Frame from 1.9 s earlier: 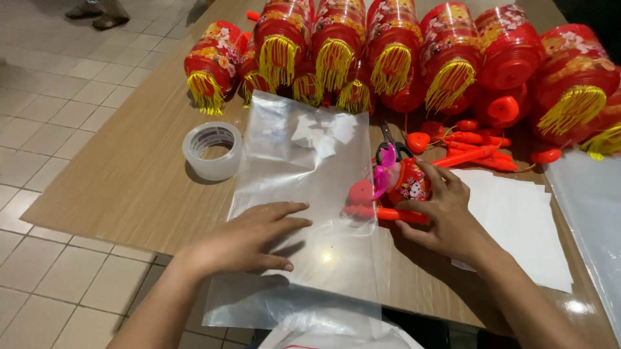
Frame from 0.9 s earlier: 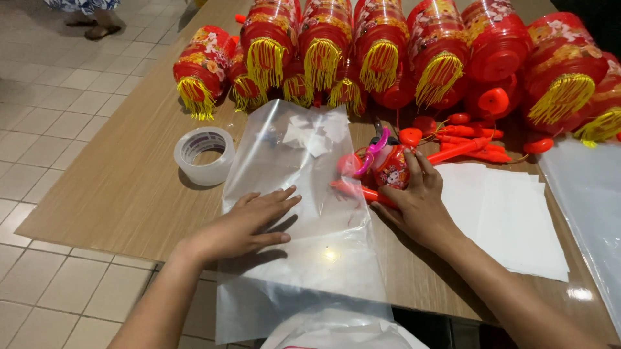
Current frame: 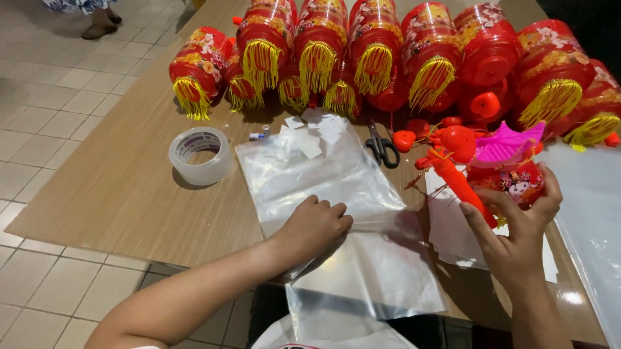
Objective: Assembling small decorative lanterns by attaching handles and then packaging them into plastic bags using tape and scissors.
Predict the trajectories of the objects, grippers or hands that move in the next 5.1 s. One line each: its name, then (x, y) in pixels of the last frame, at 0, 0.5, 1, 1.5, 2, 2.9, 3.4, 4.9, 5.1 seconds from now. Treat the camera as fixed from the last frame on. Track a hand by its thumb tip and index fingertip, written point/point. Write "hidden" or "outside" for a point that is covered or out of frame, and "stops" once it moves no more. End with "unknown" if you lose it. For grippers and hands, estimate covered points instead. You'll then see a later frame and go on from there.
clear plastic bag: (335, 218) (330, 211) (332, 225) (309, 205) (345, 244) (345, 238) stops
small red lantern with pink top and handle: (505, 179) (530, 181) (548, 190) (538, 188) (556, 188) (481, 186) stops
small blue and white battery: (266, 131) (266, 131) (266, 131) (266, 131) (266, 131) hidden hidden hidden (275, 114)
left hand: (340, 225)/(335, 229) (344, 191)/(336, 194) (321, 243)/(322, 204) (294, 212)/(302, 197) (314, 234)/(323, 193) (267, 110)/(273, 108) (276, 111)/(283, 110) (270, 122)/(270, 116) (273, 119)/(272, 116)
right hand: (468, 208)/(477, 199) (491, 210)/(500, 202) (509, 213)/(518, 205) (500, 214)/(509, 205) (514, 217)/(525, 207) (455, 215)/(458, 208) stops

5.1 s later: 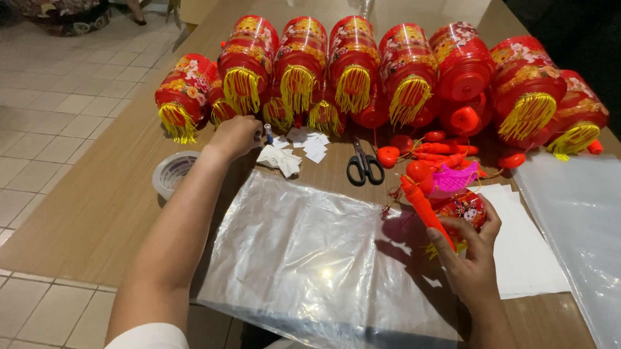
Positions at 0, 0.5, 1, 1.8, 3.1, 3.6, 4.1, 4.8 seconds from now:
clear plastic bag: (325, 260) (325, 260) (330, 258) (295, 215) (290, 208) (291, 208) (302, 208) (294, 206)
small red lantern with pink top and handle: (457, 207) (458, 208) (463, 207) (493, 204) (475, 222) (429, 224) (431, 214) (431, 213)
left hand: (257, 141)/(256, 138) (259, 142)/(258, 126) (271, 206)/(247, 188) (242, 164)/(217, 118) (385, 216)/(391, 187) (396, 218)/(405, 184) (409, 233)/(426, 196) (401, 224)/(416, 186)
right hand: (434, 233)/(435, 226) (434, 232)/(436, 226) (437, 230)/(440, 225) (462, 221)/(470, 215) (454, 260)/(453, 244) (416, 272)/(417, 252) (418, 258)/(415, 239) (418, 255)/(420, 239)

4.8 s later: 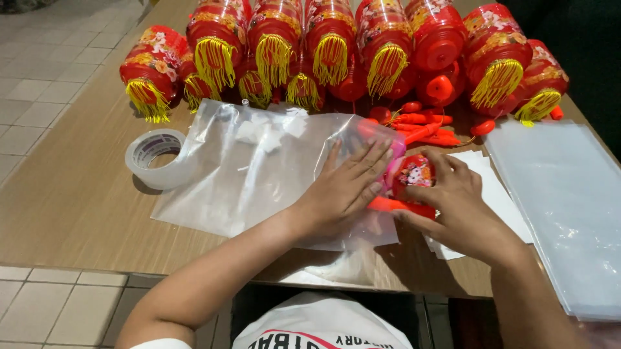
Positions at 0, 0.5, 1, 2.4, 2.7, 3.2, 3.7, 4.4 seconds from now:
clear plastic bag: (277, 174) (269, 177) (264, 176) (294, 154) (288, 141) (337, 93) (329, 106) (400, 159)
small red lantern with pink top and handle: (409, 176) (486, 162) (413, 188) (357, 206) (337, 178) (369, 154) (340, 174) (360, 119)
left hand: (381, 186)/(394, 150) (355, 174)/(367, 141) (347, 170)/(360, 134) (443, 212)/(451, 207) (452, 213)/(455, 208) (412, 219)/(426, 158) (417, 207)/(440, 184) outside/(545, 327)
right hand: (398, 216)/(400, 202) (507, 186)/(499, 176) (402, 223)/(402, 204) (368, 209)/(366, 203) (370, 193)/(369, 187) (379, 191)/(379, 187) (383, 189)/(384, 186) (348, 144)/(354, 143)

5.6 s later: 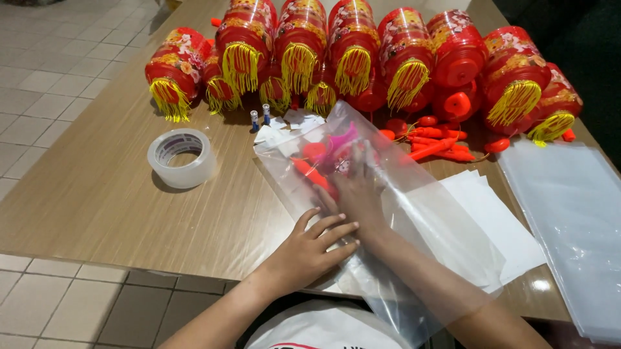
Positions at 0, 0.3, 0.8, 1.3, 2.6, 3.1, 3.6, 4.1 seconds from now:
clear plastic bag: (378, 213) (368, 214) (350, 218) (350, 212) (326, 225) (321, 205) (329, 185) (325, 197)
small red lantern with pink top and handle: (344, 163) (347, 162) (339, 167) (339, 167) (339, 167) (339, 167) (333, 183) (332, 192)
stack of white paper sheets: (475, 233) (475, 233) (475, 233) (483, 221) (478, 219) stops
left hand: (338, 249)/(353, 245) (321, 246)/(325, 244) (282, 237)/(291, 230) (287, 242)/(300, 227) (268, 228)/(281, 221) (260, 214)/(271, 211) (268, 193)/(271, 203) (250, 207)/(239, 192)
right hand: (316, 188)/(331, 184) (342, 212)/(324, 166) (502, 267)/(472, 269) (437, 201)/(458, 189) (390, 228)/(365, 218) (399, 231)/(379, 220) (394, 193)/(383, 204) (396, 208)/(395, 198)

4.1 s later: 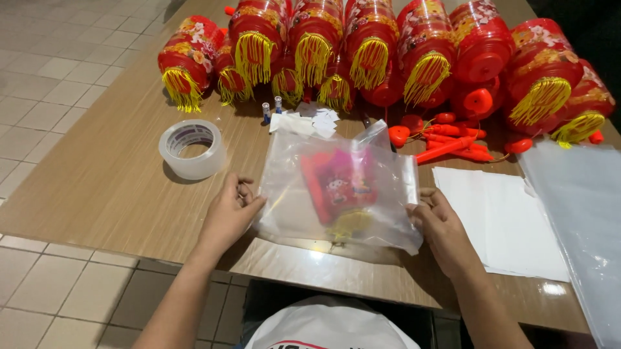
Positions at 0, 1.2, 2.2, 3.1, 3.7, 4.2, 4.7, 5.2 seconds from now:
roll of clear tape: (192, 149) (222, 141) (350, 203) (299, 232) (287, 243) (253, 221) (252, 197) (248, 194)
black-handled scissors: (367, 127) (367, 127) (367, 127) (367, 127) (367, 127) (367, 127) (374, 131) (423, 135)
left hand: (261, 200)/(251, 184) (225, 173)/(216, 154) (363, 171)/(368, 149) (305, 192)/(309, 191) (293, 214)/(302, 211) (249, 193)/(254, 188) (227, 154)/(255, 152) (190, 147)/(252, 147)
right hand: (411, 207)/(410, 197) (427, 207)/(445, 196) (356, 227)/(343, 205) (300, 267)/(291, 248) (382, 264)/(353, 249) (382, 154)/(384, 138) (389, 150)/(392, 134) (448, 170)/(459, 147)

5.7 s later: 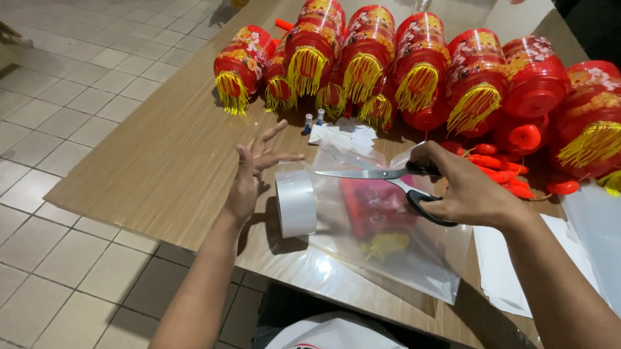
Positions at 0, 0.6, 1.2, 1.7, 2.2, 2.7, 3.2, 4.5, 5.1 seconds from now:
clear plastic bag: (386, 221) (386, 221) (386, 221) (386, 221) (386, 221) (386, 221) (386, 221) (373, 195) (374, 201)
roll of clear tape: (296, 203) (295, 206) (294, 203) (294, 198) (247, 174) stops
black-handled scissors: (393, 178) (353, 176) (358, 173) (383, 165) (488, 186) (468, 220) (468, 226) (480, 232) (480, 232)
left hand: (240, 146)/(301, 157) (233, 143)/(306, 160) (296, 201)/(253, 120) (301, 223)/(254, 136) (264, 197)/(231, 116) (271, 192)/(254, 114) (296, 182)/(271, 108) (321, 157)/(325, 118) (373, 188)/(386, 153)
right hand: (407, 201)/(410, 168) (369, 204)/(370, 164) (379, 197)/(378, 167) (391, 195)/(400, 160) (474, 200)/(502, 201) (477, 242)/(484, 235) (470, 248)/(478, 239) (430, 172)/(424, 182) (434, 165)/(435, 166)

